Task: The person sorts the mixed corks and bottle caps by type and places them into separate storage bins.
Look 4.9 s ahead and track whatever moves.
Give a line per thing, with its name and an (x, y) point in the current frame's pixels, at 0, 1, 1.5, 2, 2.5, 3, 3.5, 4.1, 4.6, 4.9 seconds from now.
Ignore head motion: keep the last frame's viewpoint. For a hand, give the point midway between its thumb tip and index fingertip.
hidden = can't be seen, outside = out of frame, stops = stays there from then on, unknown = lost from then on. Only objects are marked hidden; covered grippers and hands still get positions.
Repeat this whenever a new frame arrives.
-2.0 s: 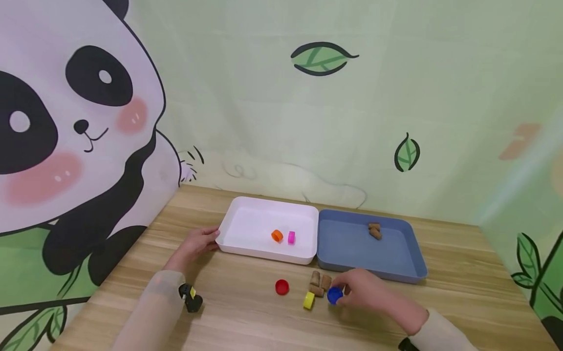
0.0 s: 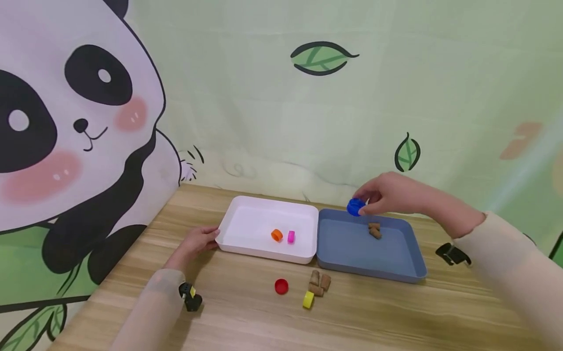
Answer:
blue bottle cap: (355, 207) (344, 160) (330, 156) (319, 158) (310, 168) (305, 181) (298, 199) (299, 218) (297, 224) (297, 228)
right hand: (347, 206) (338, 162) (325, 158) (314, 160) (307, 170) (301, 183) (294, 198) (295, 215) (293, 219) (293, 223)

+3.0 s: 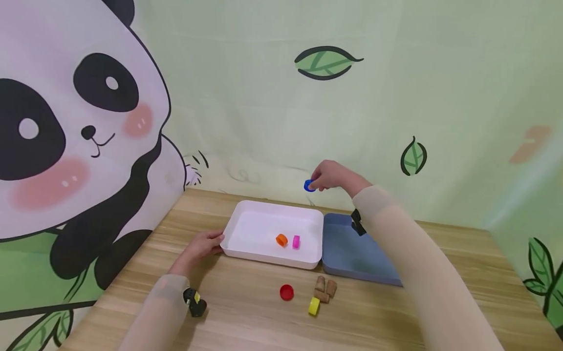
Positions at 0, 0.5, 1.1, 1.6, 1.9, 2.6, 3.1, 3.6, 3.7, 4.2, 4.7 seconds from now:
blue bottle cap: (310, 185) (303, 203) (304, 222) (302, 228) stops
right hand: (305, 187) (299, 201) (299, 219) (297, 223) (298, 227) (298, 226) (301, 214) (298, 209) (297, 208) (298, 211) (307, 226)

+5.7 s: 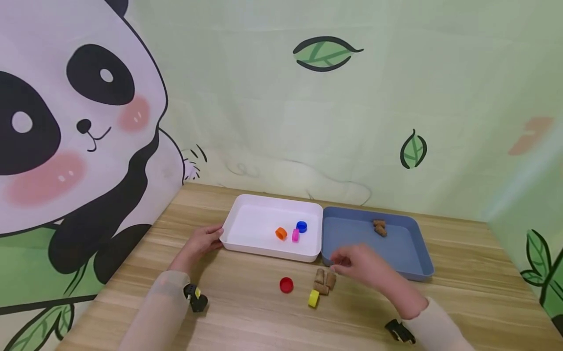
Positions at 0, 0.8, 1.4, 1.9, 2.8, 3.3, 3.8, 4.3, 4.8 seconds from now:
brown cork: (330, 280) (330, 280) (331, 279) (330, 279) (336, 280) (344, 283) (360, 284) (384, 281) (406, 262)
right hand: (323, 259) (326, 270) (325, 272) (323, 274) (328, 277) (334, 282) (350, 283) (372, 274) (394, 255)

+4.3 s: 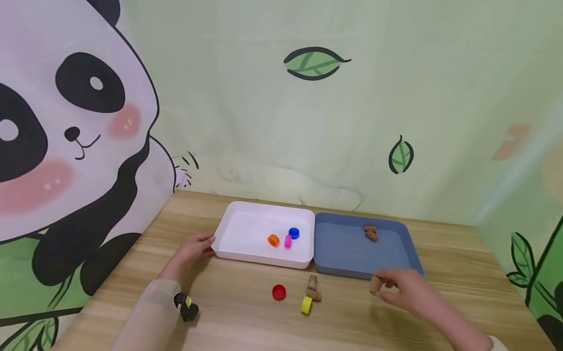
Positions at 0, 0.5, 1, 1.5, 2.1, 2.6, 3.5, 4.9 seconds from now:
brown cork: (376, 285) (396, 265) (406, 232) (405, 208) (391, 188) (372, 187) (352, 212) (348, 234)
right hand: (364, 278) (384, 258) (393, 230) (395, 206) (381, 188) (363, 187) (342, 209) (341, 228)

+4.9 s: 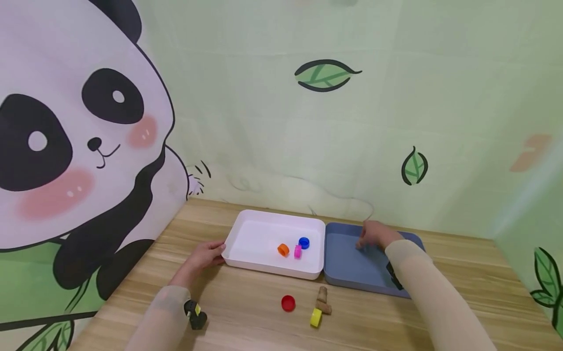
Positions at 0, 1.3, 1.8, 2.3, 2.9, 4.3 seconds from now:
brown cork: (359, 245) (358, 243) (332, 235) stops
right hand: (352, 238) (352, 239) (352, 230) (349, 219) (354, 238) (325, 295)

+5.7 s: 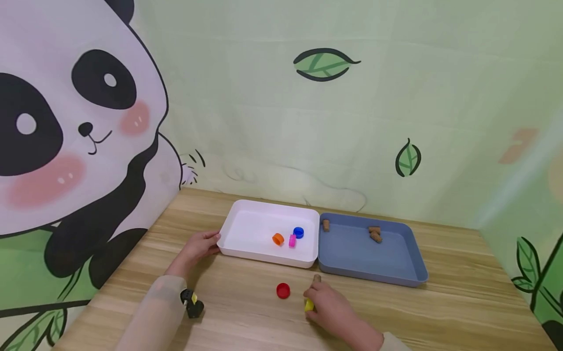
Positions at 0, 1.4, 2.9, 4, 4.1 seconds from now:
yellow bottle cap: (309, 304) (309, 301) (323, 222) (303, 174) (302, 174)
right hand: (302, 296) (301, 293) (313, 220) (295, 174) (294, 175)

